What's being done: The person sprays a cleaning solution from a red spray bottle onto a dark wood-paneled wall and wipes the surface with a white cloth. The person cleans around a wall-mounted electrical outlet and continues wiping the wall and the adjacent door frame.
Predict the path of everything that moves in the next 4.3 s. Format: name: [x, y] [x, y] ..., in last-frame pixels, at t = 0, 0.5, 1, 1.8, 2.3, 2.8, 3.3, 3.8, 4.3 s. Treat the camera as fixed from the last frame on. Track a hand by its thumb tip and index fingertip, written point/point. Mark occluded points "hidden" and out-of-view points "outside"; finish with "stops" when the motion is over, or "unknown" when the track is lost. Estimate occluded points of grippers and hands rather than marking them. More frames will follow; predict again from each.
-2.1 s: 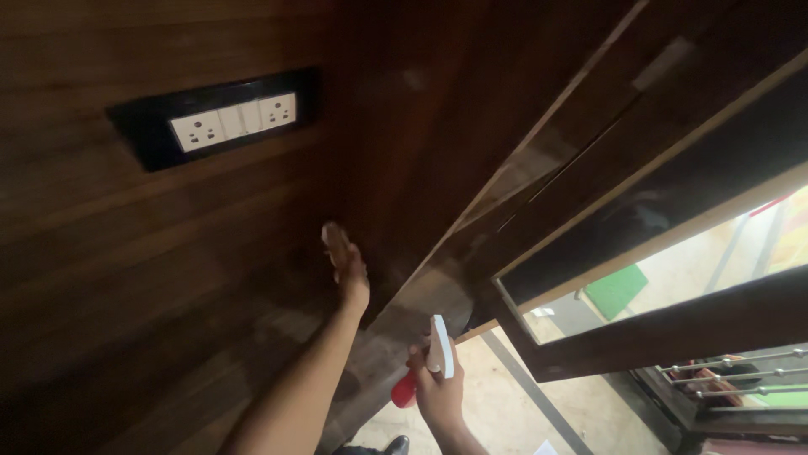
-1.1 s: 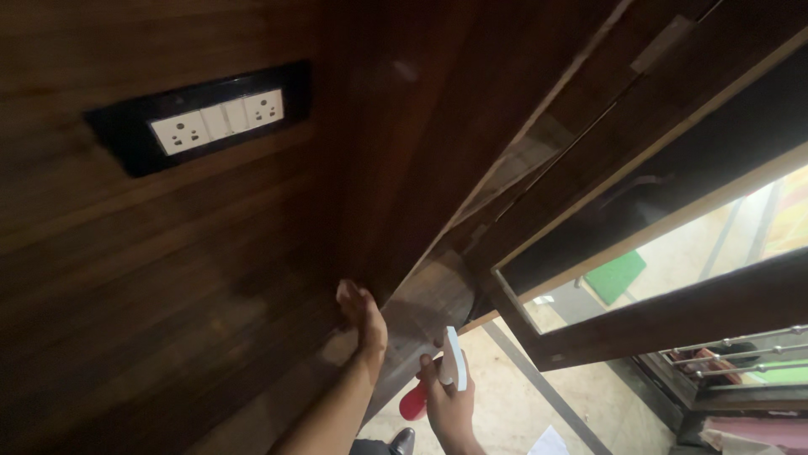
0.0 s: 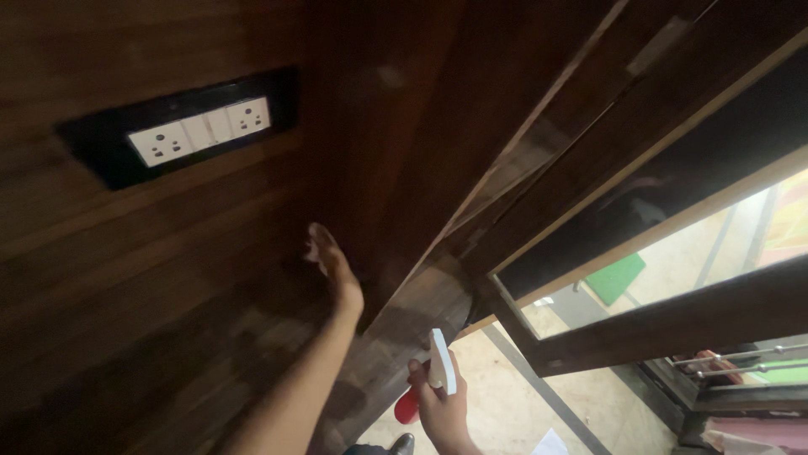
red spray bottle with white trigger head: [427, 383] [415, 380] [416, 399] [433, 394] [415, 384] [393, 374] [356, 330] stops
white cloth: [316, 248] [347, 308] [313, 263] [312, 273] [308, 248] [328, 290] [309, 280] [301, 276] [296, 246]
left hand: [333, 253]/[318, 233] [347, 293]/[338, 284] [326, 250]/[311, 238] [312, 263]/[307, 254] [321, 250]/[307, 230] [340, 290]/[327, 269] [303, 275]/[310, 265] [296, 262]/[300, 256] [293, 242]/[295, 230]
right hand: [414, 364]/[422, 354] [401, 366]/[414, 346] [405, 380]/[417, 358] [422, 373]/[434, 356] [401, 368]/[413, 347] [378, 358]/[392, 336] [335, 321]/[348, 286] [336, 321]/[352, 287] [341, 320]/[356, 283]

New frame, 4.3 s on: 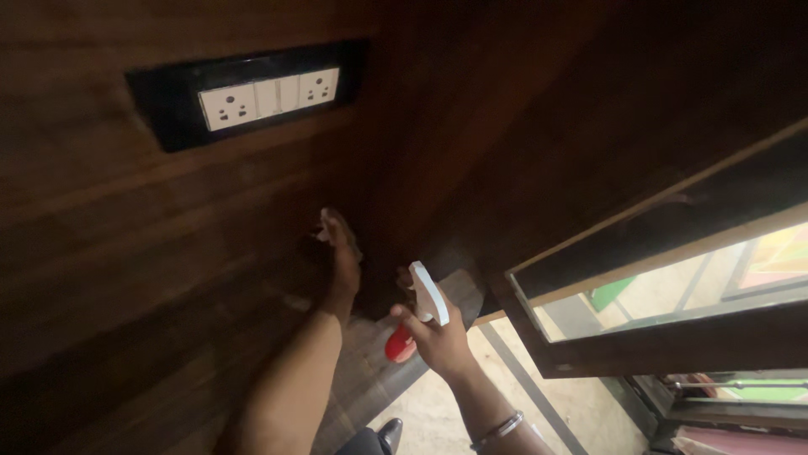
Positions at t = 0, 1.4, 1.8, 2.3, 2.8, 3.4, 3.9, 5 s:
red spray bottle with white trigger head: [414, 320] [419, 318] [420, 323] [426, 317] [428, 318] [424, 318] [420, 319] [401, 352]
white cloth: [330, 229] [324, 238] [322, 263] [324, 250] [374, 310] [311, 270] [347, 304] [265, 287]
left hand: [329, 225]/[327, 212] [355, 254]/[331, 223] [358, 286]/[331, 251] [352, 281]/[341, 257] [400, 371]/[401, 326] [349, 310]/[330, 264] [364, 348]/[361, 303] [303, 331]/[274, 283]
right hand: [396, 310]/[409, 273] [399, 309]/[414, 282] [400, 307]/[414, 281] [405, 309]/[417, 276] [407, 307]/[418, 275] [405, 307]/[417, 275] [403, 306]/[416, 279] [375, 326]/[394, 321]

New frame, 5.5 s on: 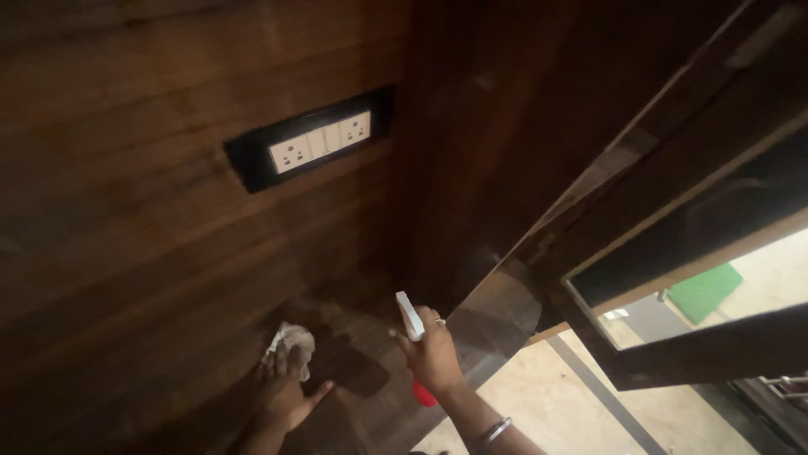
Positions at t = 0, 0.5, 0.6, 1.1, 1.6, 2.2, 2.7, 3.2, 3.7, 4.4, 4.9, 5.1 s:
red spray bottle with white trigger head: [418, 354] [427, 369] [431, 379] [423, 419] [416, 396] [425, 396] [431, 395] [441, 390] [460, 379] stops
white cloth: [289, 349] [278, 382] [279, 382] [310, 322] [309, 348] [335, 299] [388, 341] [358, 322] [358, 380] [356, 360] [300, 320] [315, 303]
left hand: [327, 387]/[295, 346] [327, 409]/[285, 382] [332, 401]/[287, 375] [362, 358]/[330, 316] [317, 427]/[322, 362] [370, 332]/[355, 288] [390, 394]/[407, 362] [377, 368]/[381, 324] [359, 443]/[373, 383] [374, 430]/[376, 362] [323, 370]/[314, 317] [337, 354]/[329, 300]
right hand: [395, 335]/[411, 322] [407, 354]/[420, 334] [414, 362]/[426, 339] [408, 397]/[426, 381] [406, 386]/[423, 370] [420, 388]/[432, 373] [427, 390]/[439, 373] [440, 383]/[452, 370] [453, 366]/[472, 359] stops

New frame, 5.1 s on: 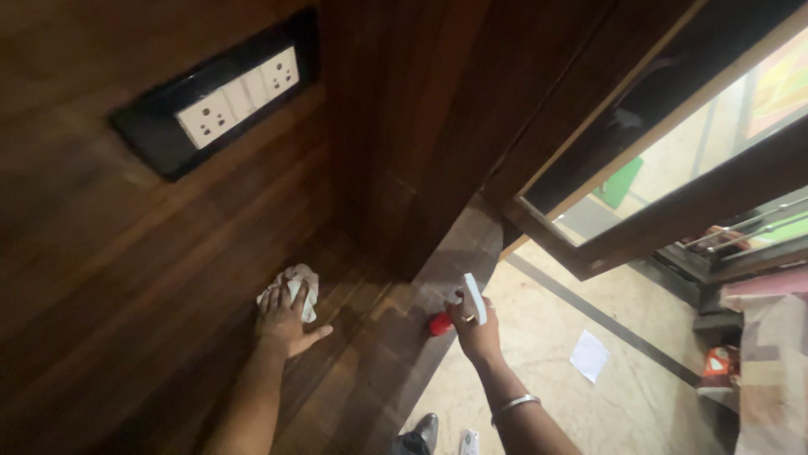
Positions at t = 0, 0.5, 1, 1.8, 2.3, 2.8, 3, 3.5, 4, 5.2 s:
red spray bottle with white trigger head: [456, 313] [456, 317] [438, 322] [414, 320] [398, 312] stops
white cloth: [290, 292] [340, 316] [273, 341] [310, 355] [314, 364] [373, 388] [419, 349] [422, 328] [377, 407] [313, 417]
left hand: [330, 334]/[303, 284] [372, 365]/[355, 313] [315, 379]/[285, 329] [346, 399]/[328, 347] [368, 412]/[336, 358] [360, 418]/[346, 383] [322, 416]/[313, 382] [299, 410]/[300, 386] [300, 416]/[297, 388] outside/[220, 454]
right hand: [450, 310]/[462, 301] [449, 308]/[461, 298] [436, 319]/[444, 308] [409, 318]/[418, 300] [406, 358]/[421, 342] [374, 423]/[384, 374] [416, 373]/[433, 334] [398, 356]/[417, 316] [385, 430]/[371, 397] [302, 439]/[287, 412]

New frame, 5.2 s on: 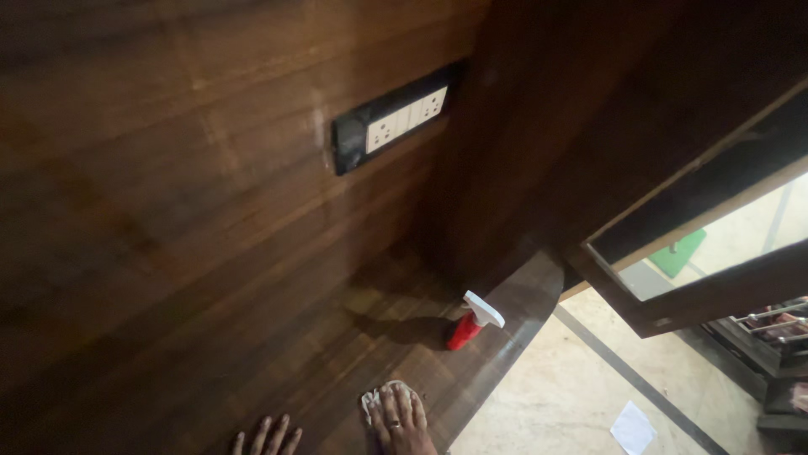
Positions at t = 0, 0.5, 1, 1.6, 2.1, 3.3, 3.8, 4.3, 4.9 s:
white cloth: [390, 403] [379, 384] [401, 294] [398, 271] [332, 313] [362, 294] [395, 266] [353, 307] [384, 260]
left hand: [309, 449]/[305, 415] [303, 451]/[298, 422] [324, 408]/[318, 360] [332, 394]/[307, 323] [332, 389]/[307, 318] stops
right hand: [376, 421]/[370, 392] [363, 433]/[365, 387] [370, 321]/[393, 284] [376, 305]/[392, 263] [318, 371]/[313, 324] [368, 305]/[376, 280] [392, 286]/[401, 268] [359, 342]/[351, 305] [351, 285]/[371, 260]

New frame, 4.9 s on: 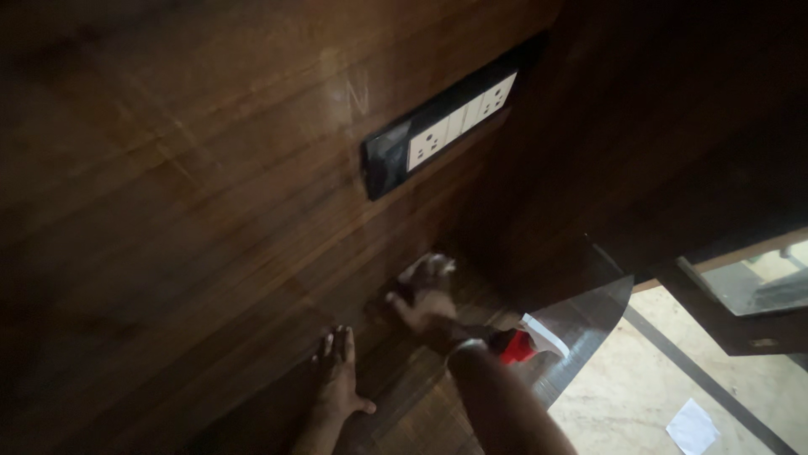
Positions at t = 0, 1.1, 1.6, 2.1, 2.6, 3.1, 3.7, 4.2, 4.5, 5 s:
red spray bottle with white trigger head: [523, 344] [523, 344] [523, 344] [523, 344] [523, 344] [523, 344] [523, 344] [523, 344] [523, 344] [514, 325]
white cloth: [425, 273] [405, 347] [450, 289] [440, 261] [384, 321] [443, 312] [435, 384] [449, 421] [512, 401] [510, 435]
left hand: [374, 414]/[344, 330] [375, 414]/[344, 331] [372, 418]/[345, 332] [370, 410]/[341, 329] [374, 409]/[346, 330] [376, 412]/[347, 327] [375, 413]/[348, 328] [379, 413]/[353, 327] [436, 402]/[397, 325] [557, 339]/[528, 305]
right hand: [389, 302]/[411, 271] [374, 405]/[400, 351] [413, 321]/[444, 282] [409, 281]/[428, 257] [355, 365]/[361, 328] [406, 349]/[424, 300] [418, 441]/[425, 380] outside/[429, 412] [468, 446]/[501, 389] outside/[506, 433]

